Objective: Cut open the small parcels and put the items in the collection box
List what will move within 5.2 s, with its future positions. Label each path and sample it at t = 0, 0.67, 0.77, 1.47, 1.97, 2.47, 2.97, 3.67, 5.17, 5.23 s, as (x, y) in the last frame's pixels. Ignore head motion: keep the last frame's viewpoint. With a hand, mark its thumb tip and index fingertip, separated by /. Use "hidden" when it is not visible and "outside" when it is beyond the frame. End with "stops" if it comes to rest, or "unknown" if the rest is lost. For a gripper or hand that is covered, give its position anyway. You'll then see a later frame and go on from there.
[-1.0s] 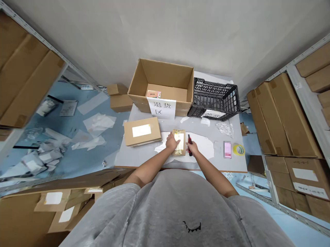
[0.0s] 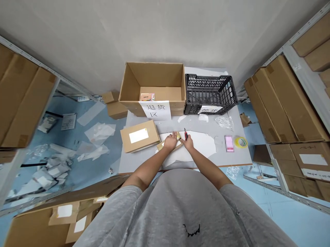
red and black utility knife: (186, 136) (184, 140) (184, 139) (183, 139) (184, 142) (187, 145) (184, 133) (185, 134) (195, 145) (194, 141)
left hand: (178, 139)/(177, 132) (179, 139)/(177, 131) (179, 139)/(177, 131) (180, 139)/(179, 132) (180, 140)/(179, 133) (180, 140)/(178, 132) (181, 148)/(180, 142) (184, 146)/(181, 142) (184, 144)/(183, 141) (183, 145)/(183, 139)
right hand: (181, 139)/(185, 138) (185, 142)/(185, 143) (184, 141)/(185, 142) (182, 142)/(184, 142) (181, 143)/(184, 144) (184, 144)/(187, 147) (180, 140)/(184, 137) (181, 136)/(184, 135) (191, 144)/(193, 145) (190, 142)/(192, 142)

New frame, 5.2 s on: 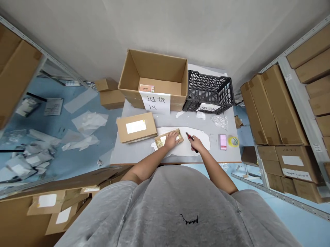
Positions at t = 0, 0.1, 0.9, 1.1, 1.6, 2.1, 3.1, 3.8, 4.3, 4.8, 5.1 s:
red and black utility knife: (191, 141) (190, 137) (190, 139) (190, 139) (189, 135) (191, 141) (172, 139) (201, 140) (190, 137) stops
left hand: (180, 139)/(180, 136) (180, 140)/(179, 134) (165, 143)/(159, 135) (165, 144)/(161, 135) (170, 141)/(165, 131) (167, 147)/(162, 138) (166, 140)/(163, 133) (165, 140)/(162, 134) (177, 137)/(178, 128) (183, 134)/(183, 129) (182, 132)/(182, 128)
right hand: (187, 139)/(189, 140) (186, 138)/(188, 138) (187, 130)/(187, 137) (186, 133)/(187, 137) (184, 137)/(187, 137) (185, 140)/(188, 142) (174, 140)/(172, 139) (201, 141)/(200, 141) (184, 137)/(188, 137) (183, 137)/(187, 137) (187, 136)/(188, 136)

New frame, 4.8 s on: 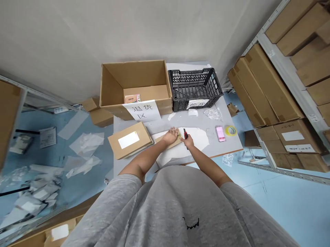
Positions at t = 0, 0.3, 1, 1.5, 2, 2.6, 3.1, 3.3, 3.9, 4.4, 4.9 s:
red and black utility knife: (186, 136) (186, 135) (184, 134) (184, 134) (188, 140) (189, 144) (188, 131) (174, 127) (185, 141) (180, 134) (176, 143)
left hand: (178, 135)/(178, 130) (177, 133)/(177, 129) (178, 143)/(177, 136) (182, 144)/(178, 138) (182, 140)/(180, 138) (181, 140)/(180, 138) (172, 142)/(170, 136) (163, 148)/(159, 148) (175, 137)/(167, 131) (171, 137)/(169, 130) (171, 137)/(170, 131)
right hand: (180, 138)/(184, 137) (183, 136)/(184, 136) (179, 136)/(182, 134) (179, 134)/(183, 134) (185, 139)/(186, 141) (184, 141)/(185, 143) (186, 133)/(186, 132) (175, 129)/(172, 126) (180, 138)/(183, 139) (178, 136)/(179, 135) (175, 139)/(173, 141)

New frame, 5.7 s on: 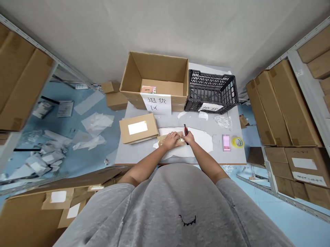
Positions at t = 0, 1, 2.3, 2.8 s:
left hand: (181, 145)/(181, 137) (183, 141)/(181, 140) (168, 146)/(170, 142) (166, 142)/(165, 140)

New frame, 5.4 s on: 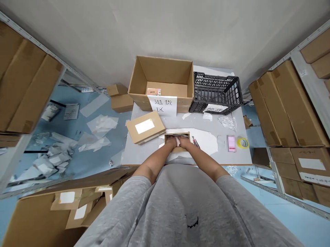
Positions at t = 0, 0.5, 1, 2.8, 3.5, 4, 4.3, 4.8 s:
small pink box with colorful picture: (177, 141) (178, 140) (177, 132) (170, 125) (182, 127) (180, 127) (177, 129) (180, 128)
right hand: (180, 144)/(178, 137) (180, 143)/(179, 136) (182, 136)/(180, 136) (186, 139)/(184, 137) (184, 126)/(183, 124) (187, 122)/(182, 124) (179, 128)/(182, 123) (186, 123)/(186, 122)

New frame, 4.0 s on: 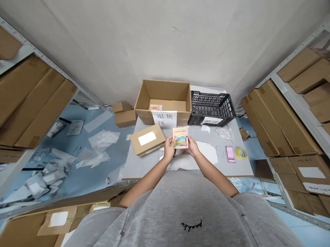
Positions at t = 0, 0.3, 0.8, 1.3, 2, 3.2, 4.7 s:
small pink box with colorful picture: (180, 137) (178, 139) (180, 138) (179, 138) (182, 138) (146, 103) hidden
left hand: (174, 137)/(174, 137) (179, 137)/(180, 139) (177, 138)/(176, 137) (175, 136)/(175, 136) (176, 134)/(178, 138) (140, 105)/(138, 100) (225, 132)/(224, 123)
right hand: (186, 133)/(182, 135) (180, 138)/(182, 133) (185, 134)/(186, 133) (186, 133)/(184, 133) (185, 131)/(186, 131) (154, 106)/(157, 101) unknown

